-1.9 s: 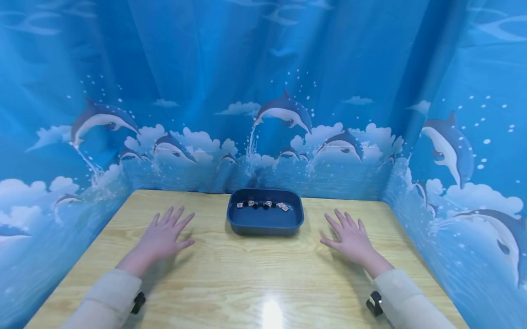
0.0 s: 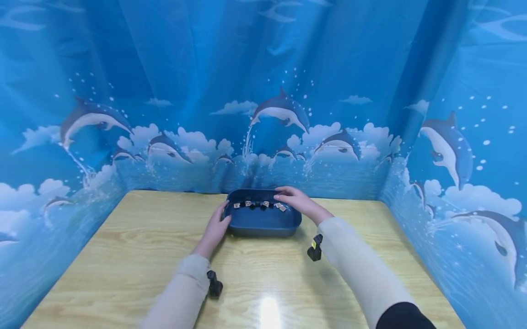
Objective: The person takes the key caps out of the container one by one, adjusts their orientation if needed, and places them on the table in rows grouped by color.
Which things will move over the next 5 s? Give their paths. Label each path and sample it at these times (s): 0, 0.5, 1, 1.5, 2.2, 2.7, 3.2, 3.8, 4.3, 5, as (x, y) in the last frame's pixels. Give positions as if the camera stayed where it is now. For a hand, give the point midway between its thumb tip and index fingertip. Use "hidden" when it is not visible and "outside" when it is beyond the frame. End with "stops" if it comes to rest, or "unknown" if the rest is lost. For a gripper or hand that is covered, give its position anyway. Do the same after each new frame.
black keycap: (263, 207) (263, 207) (263, 207) hidden hidden (266, 217) (272, 218) (281, 228) (280, 246) (282, 252)
left hand: (228, 208) (229, 217) (230, 218) (229, 219) (232, 223) (231, 224) unknown
right hand: (274, 193) (262, 204) (260, 211) (259, 216) (261, 220) (265, 219) (272, 221) (278, 231) (279, 250) (279, 255)

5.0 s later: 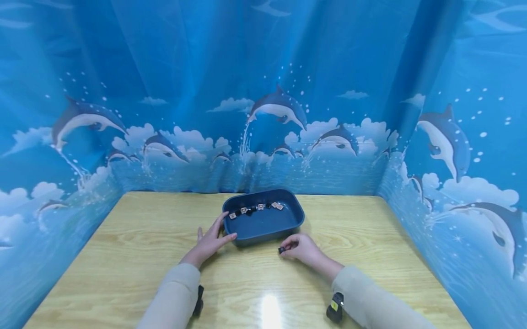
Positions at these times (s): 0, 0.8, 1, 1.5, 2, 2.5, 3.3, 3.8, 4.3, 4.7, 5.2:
black keycap: (249, 213) (249, 213) (249, 213) (249, 213) (249, 213) (249, 213) hidden hidden (266, 220) (273, 216) (282, 215)
right hand: (280, 253) (280, 253) (280, 249) (267, 221) (254, 212) (252, 212) (250, 219) (255, 226) (265, 223) (272, 218) (280, 217)

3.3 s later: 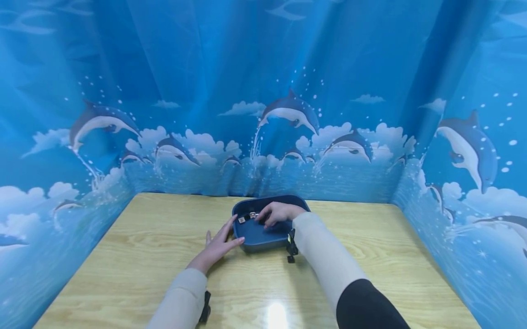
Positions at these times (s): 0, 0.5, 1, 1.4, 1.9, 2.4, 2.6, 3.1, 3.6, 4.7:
black keycap: hidden hidden (275, 225) (283, 222) (292, 221) (300, 231) (300, 236) (301, 253) (298, 257) (298, 258)
right hand: (259, 224) (264, 231) (275, 229) (282, 223) (290, 223) (297, 232) (297, 238) (299, 256) (296, 259) (296, 260)

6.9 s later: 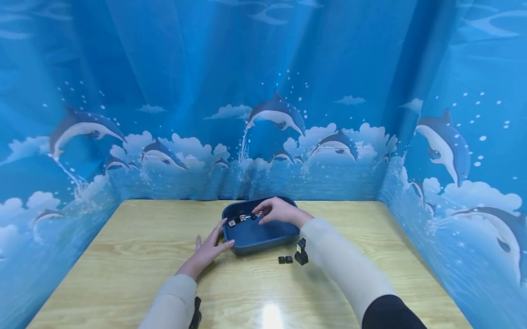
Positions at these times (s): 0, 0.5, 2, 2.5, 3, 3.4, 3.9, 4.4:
black keycap: (254, 217) (254, 217) (264, 226) (276, 226) (290, 236) (296, 248) (295, 254) (295, 257)
right hand: (255, 218) (252, 221) (261, 231) (275, 229) (287, 237) (295, 250) (294, 256) (294, 259)

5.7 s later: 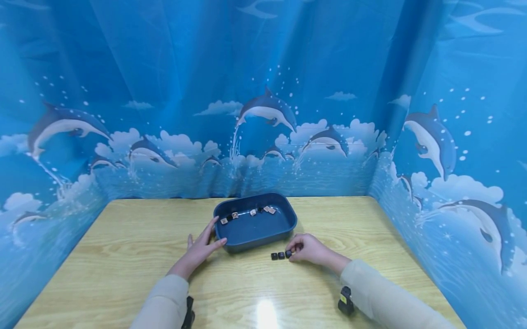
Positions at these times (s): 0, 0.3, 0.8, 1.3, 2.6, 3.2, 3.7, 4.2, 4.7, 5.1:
black keycap: (230, 218) (230, 218) (230, 218) (230, 218) (230, 218) (229, 218) (232, 224) (235, 233) (238, 234) (246, 234)
right hand: (287, 256) (287, 255) (286, 242) (271, 225) (232, 218) (229, 221) (230, 226) (232, 236) (234, 240) (246, 236)

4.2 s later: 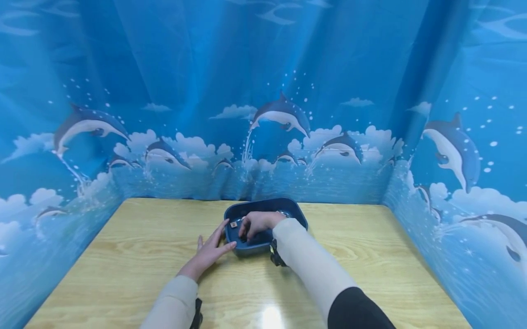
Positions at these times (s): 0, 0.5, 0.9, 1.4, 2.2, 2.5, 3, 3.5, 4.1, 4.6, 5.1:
black keycap: (245, 236) (247, 238) (256, 238) (273, 224) (298, 232) (302, 243) (305, 251) (306, 259) stops
right hand: (242, 239) (243, 244) (256, 239) (272, 227) (296, 234) (300, 244) (303, 253) (304, 261) stops

